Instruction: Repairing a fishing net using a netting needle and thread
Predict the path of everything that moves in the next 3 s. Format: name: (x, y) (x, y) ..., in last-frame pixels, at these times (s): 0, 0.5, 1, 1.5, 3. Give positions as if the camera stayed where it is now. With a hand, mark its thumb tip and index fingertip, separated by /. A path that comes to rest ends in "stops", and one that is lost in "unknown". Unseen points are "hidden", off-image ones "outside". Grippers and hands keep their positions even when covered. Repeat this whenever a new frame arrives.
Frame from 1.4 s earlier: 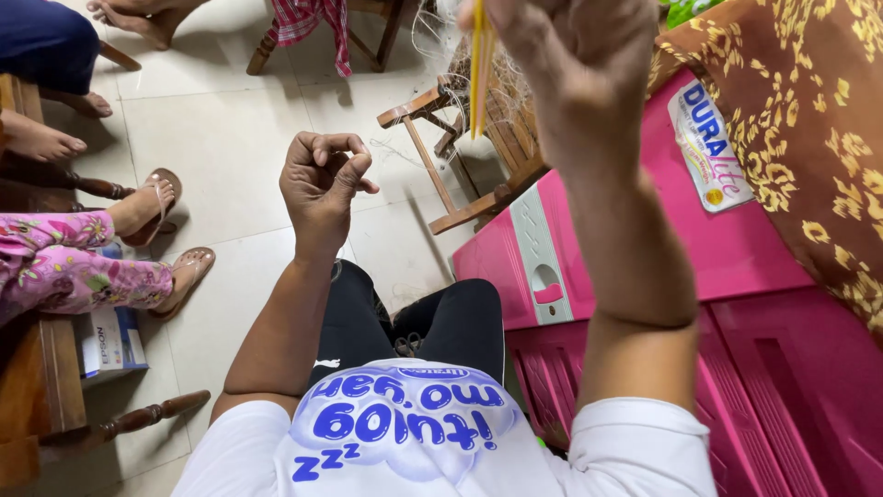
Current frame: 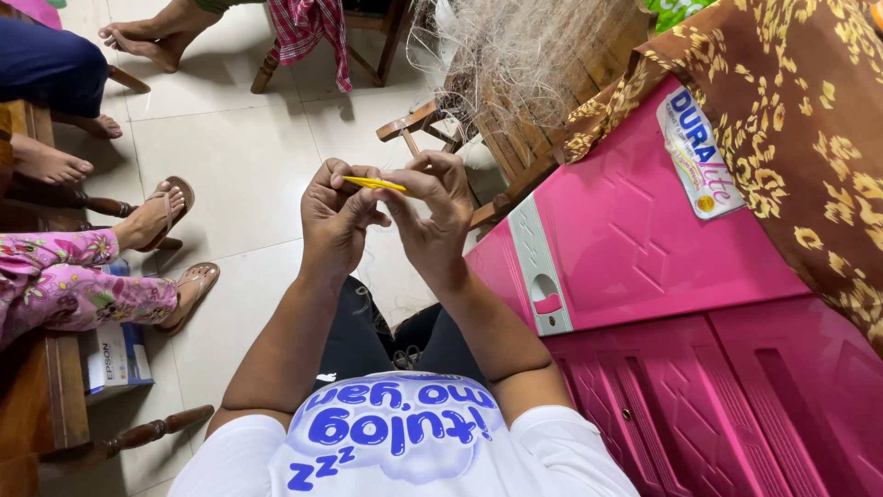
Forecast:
yellow netting needle: (374, 184) (366, 361) (412, 286) (451, 277) (398, 225)
left hand: (373, 186)/(342, 183) (364, 180)/(331, 179) (372, 194)/(335, 192) (393, 216)/(350, 198) (380, 209)/(346, 216)
right hand: (378, 186)/(386, 172) (367, 383)/(360, 385) (381, 275)/(370, 267) (418, 257)/(406, 253) (408, 217)/(400, 208)

